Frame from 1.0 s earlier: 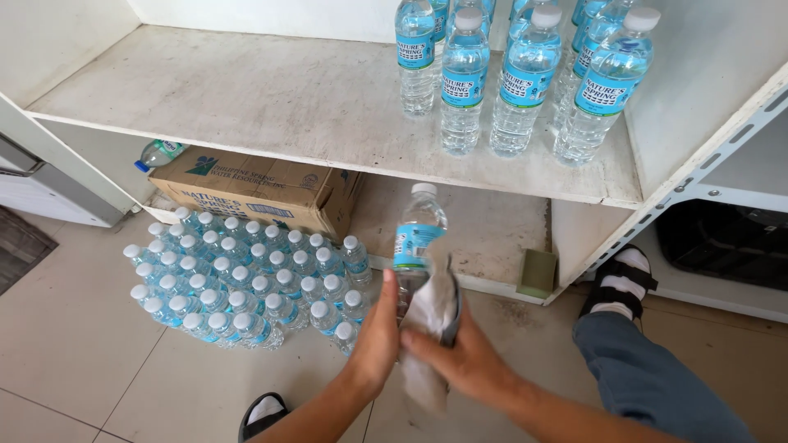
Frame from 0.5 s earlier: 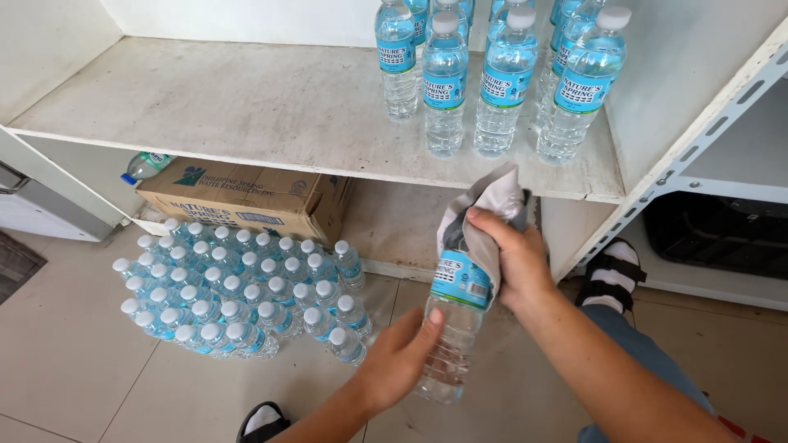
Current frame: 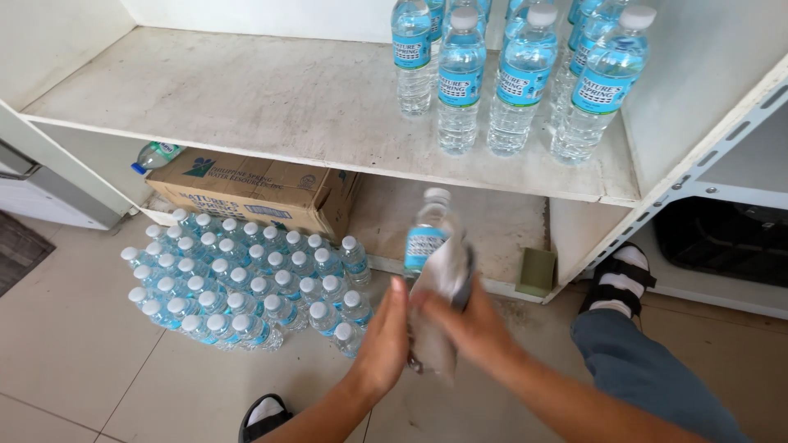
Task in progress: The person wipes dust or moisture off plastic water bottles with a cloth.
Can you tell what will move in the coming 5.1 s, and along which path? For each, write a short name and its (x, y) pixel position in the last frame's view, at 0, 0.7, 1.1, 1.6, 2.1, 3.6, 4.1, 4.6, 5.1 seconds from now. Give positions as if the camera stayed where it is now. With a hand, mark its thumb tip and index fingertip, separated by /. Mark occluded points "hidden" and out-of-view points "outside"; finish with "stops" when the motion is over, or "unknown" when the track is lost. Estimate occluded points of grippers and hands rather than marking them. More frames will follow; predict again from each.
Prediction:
clear water bottle with blue label: (425, 278) (461, 295) (426, 276) (434, 285) (447, 295) (428, 296) (428, 281) (440, 297) (414, 274)
gray and white cloth: (443, 292) (508, 215) (452, 270) (470, 241) (492, 215) (467, 243) (453, 265) (481, 215) (433, 305)
left hand: (392, 285)/(420, 297) (419, 287)/(454, 327) (380, 273)/(427, 294) (406, 285)/(422, 308) (388, 274)/(445, 313) (387, 274)/(439, 318) (397, 283)/(409, 301) (395, 278)/(448, 317) (402, 300)/(385, 274)
right hand: (423, 298)/(438, 255) (497, 201)/(494, 192) (433, 280)/(433, 264) (455, 240)/(454, 229) (480, 205)/(481, 194) (451, 241)/(459, 222) (429, 260)/(427, 249) (471, 203)/(466, 201) (412, 299)/(413, 281)

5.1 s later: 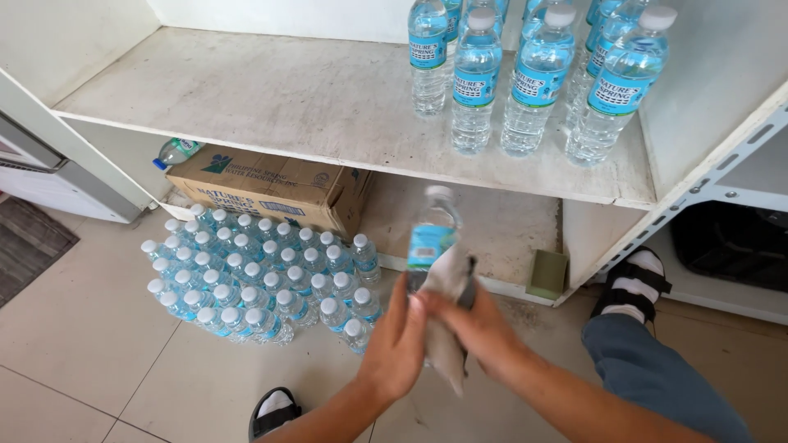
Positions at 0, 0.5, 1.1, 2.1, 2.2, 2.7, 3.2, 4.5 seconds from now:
clear water bottle with blue label: (430, 273) (470, 300) (409, 263) (428, 274) (406, 266) (463, 299) (447, 297) (419, 280)
gray and white cloth: (448, 305) (512, 215) (424, 327) (453, 285) (429, 336) (502, 223) (484, 232) (419, 358)
left hand: (418, 299)/(400, 273) (433, 291)/(470, 318) (363, 263)/(396, 290) (388, 264)/(433, 279) (366, 258)/(415, 278) (461, 319)/(438, 300) (422, 284)/(435, 295) (383, 271)/(393, 276)
right hand: (427, 298)/(428, 281) (500, 203)/(497, 198) (401, 331)/(404, 292) (439, 280)/(436, 269) (416, 318)/(416, 286) (497, 207)/(492, 200) (479, 224)/(478, 209) (402, 354)/(404, 312)

